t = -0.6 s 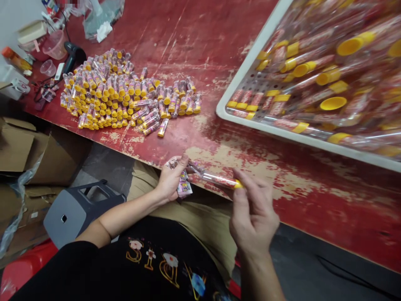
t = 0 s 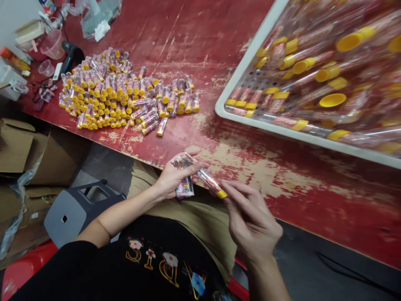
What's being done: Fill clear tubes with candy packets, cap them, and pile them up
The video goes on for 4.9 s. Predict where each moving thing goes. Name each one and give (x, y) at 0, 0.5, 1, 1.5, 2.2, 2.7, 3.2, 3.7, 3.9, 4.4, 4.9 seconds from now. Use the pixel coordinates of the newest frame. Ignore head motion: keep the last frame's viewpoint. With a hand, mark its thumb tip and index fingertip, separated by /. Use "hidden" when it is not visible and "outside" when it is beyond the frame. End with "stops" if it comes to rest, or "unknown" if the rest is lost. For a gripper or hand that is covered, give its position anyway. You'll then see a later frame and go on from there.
stack of printed plastic packets: (184, 179) (191, 186) (185, 177) (171, 167) (178, 170) (183, 174) (181, 168) (187, 176) (187, 179) (188, 181) (189, 183)
clear tube with yellow cap: (211, 182) (208, 175) (197, 161) hidden hidden hidden hidden hidden hidden hidden hidden
clear tube with yellow cap: hidden hidden hidden hidden hidden (209, 176) (185, 223) (218, 181) (221, 183) (233, 182) (214, 179)
left hand: (209, 163)/(200, 153) (222, 180)/(216, 158) (204, 156)/(200, 149) (174, 149)/(174, 144) (184, 141)/(187, 146) (195, 147)/(190, 148) (187, 134)/(179, 150) (199, 141)/(190, 157) (201, 145)/(195, 160) (200, 153)/(198, 158) (213, 160)/(205, 161)
right hand: (222, 199)/(223, 186) (216, 186)/(220, 179) (210, 167)/(211, 163) (243, 88)/(244, 88) (273, 45)/(276, 51) (189, 154)/(193, 154) (182, 219)/(179, 191) (212, 183)/(218, 170) (212, 186)/(217, 176) (235, 188)/(250, 179) (221, 198)/(230, 185)

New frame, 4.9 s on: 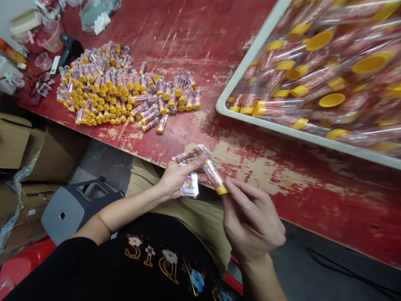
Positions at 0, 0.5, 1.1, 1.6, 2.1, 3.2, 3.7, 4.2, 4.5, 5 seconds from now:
stack of printed plastic packets: (188, 179) (190, 181) (173, 157) (179, 157) (181, 158) (187, 174) (180, 164) (168, 160) (168, 165) (165, 165)
clear tube with yellow cap: (213, 175) (211, 166) (180, 97) hidden hidden hidden hidden hidden hidden hidden
clear tube with yellow cap: hidden hidden hidden (314, 73) (218, 154) (207, 164) (193, 145) (169, 122) stops
left hand: (213, 156)/(205, 157) (220, 164)/(210, 148) (174, 140)/(171, 134) (194, 132)/(186, 139) (195, 134)/(184, 150) (209, 150)/(202, 157) (192, 135)/(188, 142) (169, 145)/(167, 141) (173, 147)/(170, 146) (169, 146)/(167, 147)
right hand: (219, 194)/(230, 181) (218, 178)/(222, 168) (180, 94)/(177, 93) (269, 92)/(275, 85) (198, 143)/(201, 152) (213, 179)/(222, 163) (201, 150)/(201, 143) (177, 132)/(178, 120) (190, 139)/(188, 136) (167, 124)/(172, 124)

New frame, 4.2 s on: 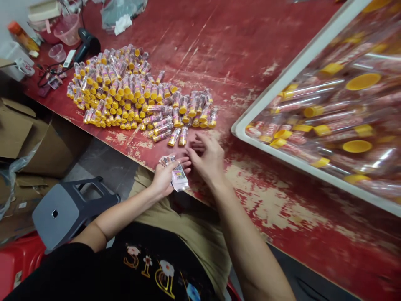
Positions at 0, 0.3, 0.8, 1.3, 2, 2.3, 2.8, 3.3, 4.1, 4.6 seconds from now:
stack of printed plastic packets: (177, 176) (177, 180) (173, 180) (176, 177) (192, 197) (195, 195) (198, 194) (198, 201) (197, 203) (194, 199)
clear tube with yellow cap: (184, 136) (184, 136) (183, 137) (194, 140) stops
clear tube with yellow cap: hidden hidden hidden hidden (222, 188) (227, 192) (224, 195) (234, 204) (240, 202) (242, 207)
left hand: (180, 160)/(179, 155) (185, 163)/(181, 160) (180, 161)/(178, 161) (184, 157)/(182, 161) (208, 171)/(203, 172) (214, 172)/(199, 177) (211, 160)/(207, 176) (220, 167)/(210, 181) (219, 169)/(208, 181) (214, 166)/(202, 180)
right hand: (190, 148)/(192, 135) (204, 158)/(201, 154) (180, 137)/(184, 137) (248, 132)/(259, 126) (203, 180)/(206, 180) (210, 177)/(212, 182) (225, 201)/(225, 186) (225, 203)/(232, 195) (241, 209)/(253, 202) (243, 212)/(248, 203)

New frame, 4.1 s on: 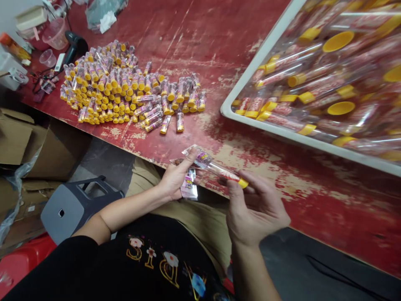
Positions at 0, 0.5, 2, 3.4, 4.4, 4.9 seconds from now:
stack of printed plastic packets: (188, 182) (185, 180) (187, 183) (177, 155) (181, 151) (186, 160)
clear tube with yellow cap: (227, 175) (230, 180) (205, 164) (185, 118) stops
clear tube with yellow cap: hidden hidden hidden hidden (286, 131) (247, 167)
left hand: (205, 147)/(198, 161) (199, 144)/(192, 161) (217, 166)/(204, 173) (190, 138)/(191, 143) (197, 135)/(185, 149) (211, 151)/(194, 158)
right hand: (228, 181)/(239, 174) (232, 184)/(236, 176) (211, 178)/(216, 169) (186, 154)/(185, 156) (273, 134)/(280, 122) (235, 170)/(263, 158)

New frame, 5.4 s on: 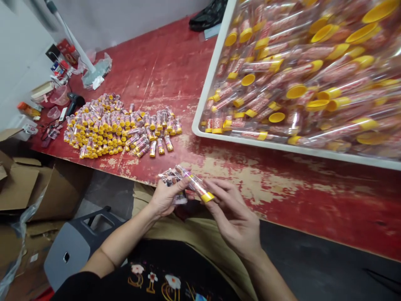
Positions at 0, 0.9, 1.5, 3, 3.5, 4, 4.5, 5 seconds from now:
stack of printed plastic packets: (173, 182) (168, 184) (164, 169) (206, 167) (207, 180) (189, 187) stops
clear tube with yellow cap: (199, 187) (181, 147) (176, 163) hidden hidden (173, 145) stops
clear tube with yellow cap: hidden hidden hidden (237, 160) (255, 183) (226, 190) (211, 191) (204, 183)
left hand: (195, 179)/(191, 172) (172, 169)/(171, 166) (178, 160)/(172, 151) (235, 155)/(211, 160) (220, 161)/(204, 171) (201, 163)/(193, 174) (207, 176)/(209, 180) (214, 183)/(212, 174)
right hand: (206, 199)/(204, 182) (189, 150)/(185, 145) (186, 170)/(183, 161) (212, 162)/(218, 162) (233, 167)/(222, 171) (222, 195)/(227, 185) (222, 203)/(219, 185) (215, 193)/(216, 186)

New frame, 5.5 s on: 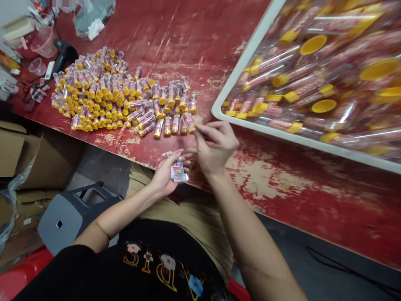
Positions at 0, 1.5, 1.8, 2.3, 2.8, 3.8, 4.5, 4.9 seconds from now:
stack of printed plastic packets: (177, 169) (176, 163) (170, 158) (174, 162) (181, 165) (192, 175) (167, 155) (162, 156)
clear tube with yellow cap: hidden (215, 166) (217, 167) (243, 168) (243, 178) (212, 174) (177, 133) (186, 127)
left hand: (184, 152)/(184, 151) (193, 150)/(179, 152) (191, 148)/(176, 145) (194, 147)/(180, 148) (204, 154)/(189, 150) (218, 169)/(203, 155) (170, 136)/(168, 140) (170, 145)/(166, 143)
right hand: (193, 129)/(189, 128) (190, 161)/(197, 159) (191, 161)/(196, 154) (255, 164)/(245, 151) (252, 184)/(264, 170) (216, 185)/(221, 173) (183, 138)/(180, 133) (237, 97)/(242, 81)

